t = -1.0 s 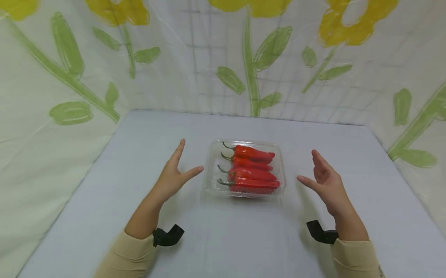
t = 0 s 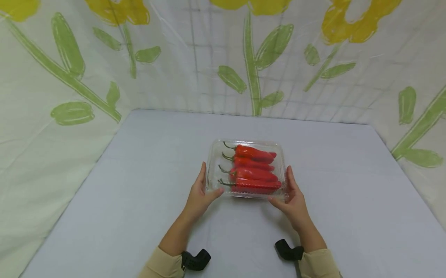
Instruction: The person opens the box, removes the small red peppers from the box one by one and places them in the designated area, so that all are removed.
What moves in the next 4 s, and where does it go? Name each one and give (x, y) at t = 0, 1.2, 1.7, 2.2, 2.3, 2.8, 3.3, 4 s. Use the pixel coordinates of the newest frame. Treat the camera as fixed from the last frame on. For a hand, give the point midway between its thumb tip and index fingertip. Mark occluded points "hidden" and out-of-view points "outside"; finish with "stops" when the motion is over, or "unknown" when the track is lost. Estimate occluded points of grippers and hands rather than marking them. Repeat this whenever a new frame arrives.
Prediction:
clear plastic clamshell box: (247, 169) (247, 168) (246, 168) (246, 168) (246, 168) (246, 168) (248, 167) (248, 157)
left hand: (211, 176) (209, 179) (207, 180) (207, 180) (207, 180) (206, 180) (206, 176) (208, 135)
right hand: (276, 181) (277, 183) (278, 182) (278, 183) (278, 183) (281, 183) (285, 176) (281, 136)

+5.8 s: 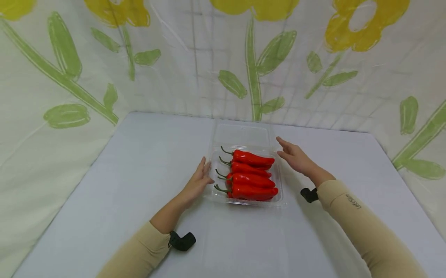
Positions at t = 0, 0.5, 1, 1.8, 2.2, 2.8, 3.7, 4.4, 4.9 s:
small red pepper: (252, 159) (252, 159) (248, 158) (247, 157) (247, 155) (249, 156) (268, 146) (292, 134) (292, 134)
right hand: (275, 145) (257, 157) (246, 160) (243, 157) (244, 157) (246, 157) (267, 149) (290, 135) (292, 134)

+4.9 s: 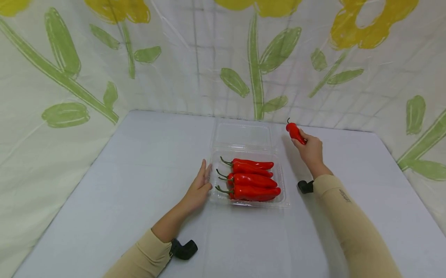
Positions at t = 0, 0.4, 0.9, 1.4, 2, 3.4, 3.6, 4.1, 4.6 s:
small red pepper: (295, 134) (291, 137) (288, 139) stops
right hand: (294, 134) (290, 137) (287, 141) (288, 137) (272, 145) (242, 168) (242, 168) (242, 169) (240, 165)

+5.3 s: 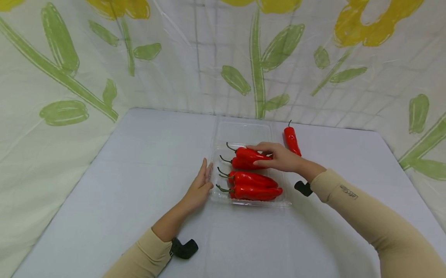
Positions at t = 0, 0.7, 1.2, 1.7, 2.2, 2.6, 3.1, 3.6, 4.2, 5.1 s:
small red pepper: (252, 155) (276, 143) (285, 140) (299, 136) (310, 135) (318, 132) (317, 134) (312, 137) stops
right hand: (248, 156) (275, 143) (286, 140) (299, 138) (311, 135) (319, 131) (318, 133) (311, 137) (310, 141) (311, 142)

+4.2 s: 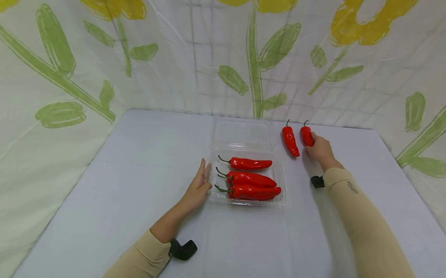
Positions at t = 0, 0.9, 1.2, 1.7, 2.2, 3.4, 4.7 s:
right hand: (308, 140) (309, 141) (309, 137) (300, 139) (290, 144) (256, 161) (244, 182)

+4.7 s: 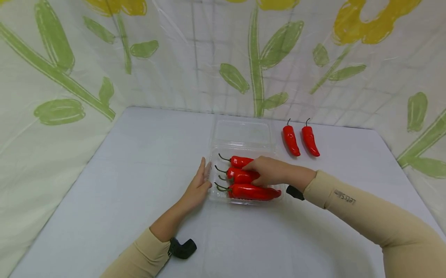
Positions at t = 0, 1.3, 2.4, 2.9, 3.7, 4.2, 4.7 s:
small red pepper: (249, 176) (254, 167) (267, 161) (275, 155) (290, 148) (300, 143) (316, 137)
right hand: (244, 181) (248, 168) (266, 164) (275, 159) (291, 150) (303, 145) (318, 137)

